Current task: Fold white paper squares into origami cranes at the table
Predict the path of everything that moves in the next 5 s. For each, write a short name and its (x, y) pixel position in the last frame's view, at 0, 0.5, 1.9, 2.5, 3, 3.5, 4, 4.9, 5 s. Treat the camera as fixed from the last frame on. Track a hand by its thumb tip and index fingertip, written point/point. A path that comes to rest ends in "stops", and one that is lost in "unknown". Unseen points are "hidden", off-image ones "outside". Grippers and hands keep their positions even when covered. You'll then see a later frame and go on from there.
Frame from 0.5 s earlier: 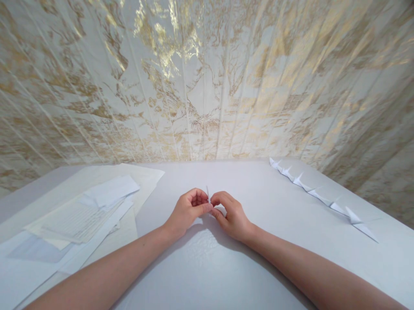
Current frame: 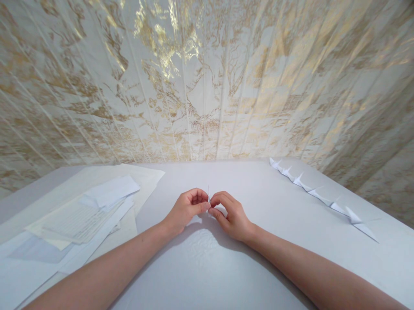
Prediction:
partly folded white paper crane: (209, 202) (210, 204) (207, 217) (208, 208) (208, 205) (208, 207) (205, 205) (211, 212) (211, 212)
left hand: (212, 205)/(207, 201) (209, 202)/(211, 203) (210, 212)/(207, 212) (212, 207)/(205, 208) (209, 202)/(203, 205) (210, 203)/(201, 206) (207, 198)/(197, 195) (214, 209)/(204, 195) (214, 210)/(205, 198)
right hand: (212, 209)/(211, 210) (217, 207)/(213, 207) (212, 204)/(210, 200) (217, 202)/(215, 208) (213, 200)/(214, 204) (213, 200)/(220, 202) (210, 202)/(213, 205) (208, 205)/(211, 207) (208, 205)/(212, 207)

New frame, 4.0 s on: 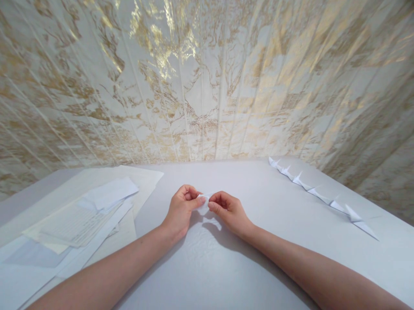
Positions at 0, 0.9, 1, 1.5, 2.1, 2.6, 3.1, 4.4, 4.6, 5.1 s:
partly folded white paper crane: (204, 206) (210, 212) (210, 213) (209, 213) (206, 215) (205, 216) (207, 220) (206, 224) (208, 226) (212, 230)
left hand: (206, 199)/(196, 196) (213, 209)/(203, 196) (213, 211)/(204, 199) (211, 205)/(206, 204) (211, 202)/(205, 206) (207, 197)/(204, 205) (203, 210)/(207, 203) (202, 217)/(208, 213) (200, 222)/(206, 218) (205, 226)/(208, 230)
right hand: (210, 203)/(212, 205) (207, 206)/(210, 208) (207, 206)/(211, 208) (208, 207)/(211, 205) (207, 211)/(210, 213) (205, 212)/(210, 214) (212, 219)/(209, 215) (210, 227)/(205, 225) (214, 237)/(207, 225) (218, 240)/(209, 223)

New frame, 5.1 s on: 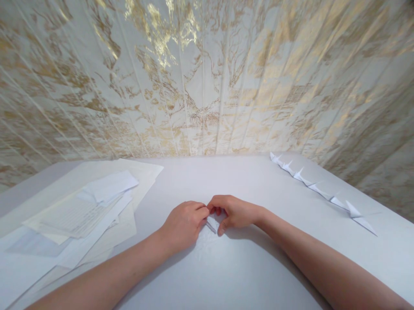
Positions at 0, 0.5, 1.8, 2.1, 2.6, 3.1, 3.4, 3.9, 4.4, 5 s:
left hand: (204, 220)/(208, 223) (198, 213)/(201, 222) (202, 220)/(202, 222) (201, 213)/(203, 218) (202, 212)/(201, 218) (201, 211)/(200, 218) (201, 211)/(200, 216) (203, 215)/(197, 219) (201, 214)/(198, 213) (196, 215)/(198, 209)
right hand: (217, 233)/(208, 217) (211, 230)/(209, 220) (210, 215)/(210, 218) (212, 213)/(214, 218) (210, 212)/(211, 214) (208, 211)/(211, 213) (207, 210)/(211, 213) (208, 210)/(211, 213) (208, 212)/(211, 211) (211, 214)/(211, 214)

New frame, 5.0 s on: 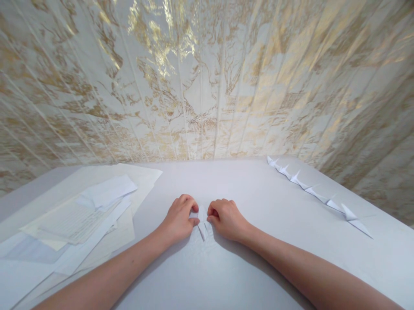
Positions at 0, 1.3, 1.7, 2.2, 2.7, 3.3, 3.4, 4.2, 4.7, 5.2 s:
partly folded white paper crane: (202, 225) (201, 212) (202, 209) (201, 209) (202, 208) (202, 206) (202, 206) (199, 209) (206, 206) (205, 210)
left hand: (194, 220)/(197, 213) (201, 207)/(196, 209) (199, 207)/(194, 205) (200, 207)/(194, 210) (202, 207)/(198, 208) (205, 214)/(204, 208) (205, 218)/(203, 208) (205, 216)/(201, 211) (208, 215)/(208, 208) (206, 211)/(200, 218)
right hand: (210, 218)/(210, 218) (204, 213)/(207, 209) (206, 212)/(208, 210) (205, 211)/(207, 212) (204, 210)/(207, 213) (206, 208)/(208, 213) (206, 208)/(207, 213) (205, 211)/(205, 217) (209, 207)/(209, 200) (204, 209)/(206, 208)

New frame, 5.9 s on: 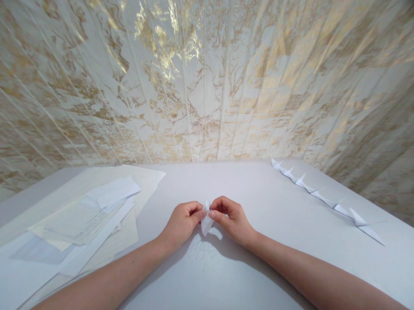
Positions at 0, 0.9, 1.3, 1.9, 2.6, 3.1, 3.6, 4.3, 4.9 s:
partly folded white paper crane: (206, 219) (208, 217) (208, 226) (207, 230) stops
left hand: (208, 211)/(201, 222) (209, 214)/(205, 216) (205, 220)/(204, 213) (198, 225)/(207, 225) (201, 229)/(208, 226) (202, 224)/(208, 226) (204, 222)/(206, 224) (201, 228)/(204, 226) (200, 223)/(201, 228)
right hand: (208, 212)/(212, 213) (207, 215)/(209, 208) (214, 219)/(212, 209) (213, 236)/(210, 226) (210, 230)/(209, 228) (213, 224)/(207, 226) (212, 217)/(209, 222) (217, 224)/(211, 226) (215, 224)/(213, 228)

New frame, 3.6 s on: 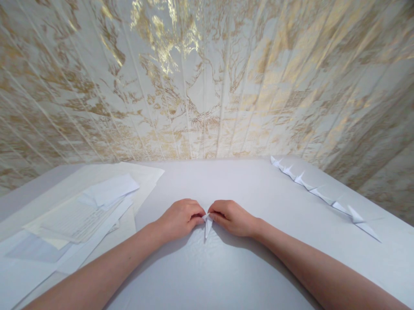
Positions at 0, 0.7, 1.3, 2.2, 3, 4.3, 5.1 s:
right hand: (211, 215)/(208, 220) (216, 221)/(210, 224) (214, 222)/(213, 225) (213, 215)/(214, 221) (210, 215)/(212, 217) (213, 217)/(215, 221) (214, 220)/(213, 215)

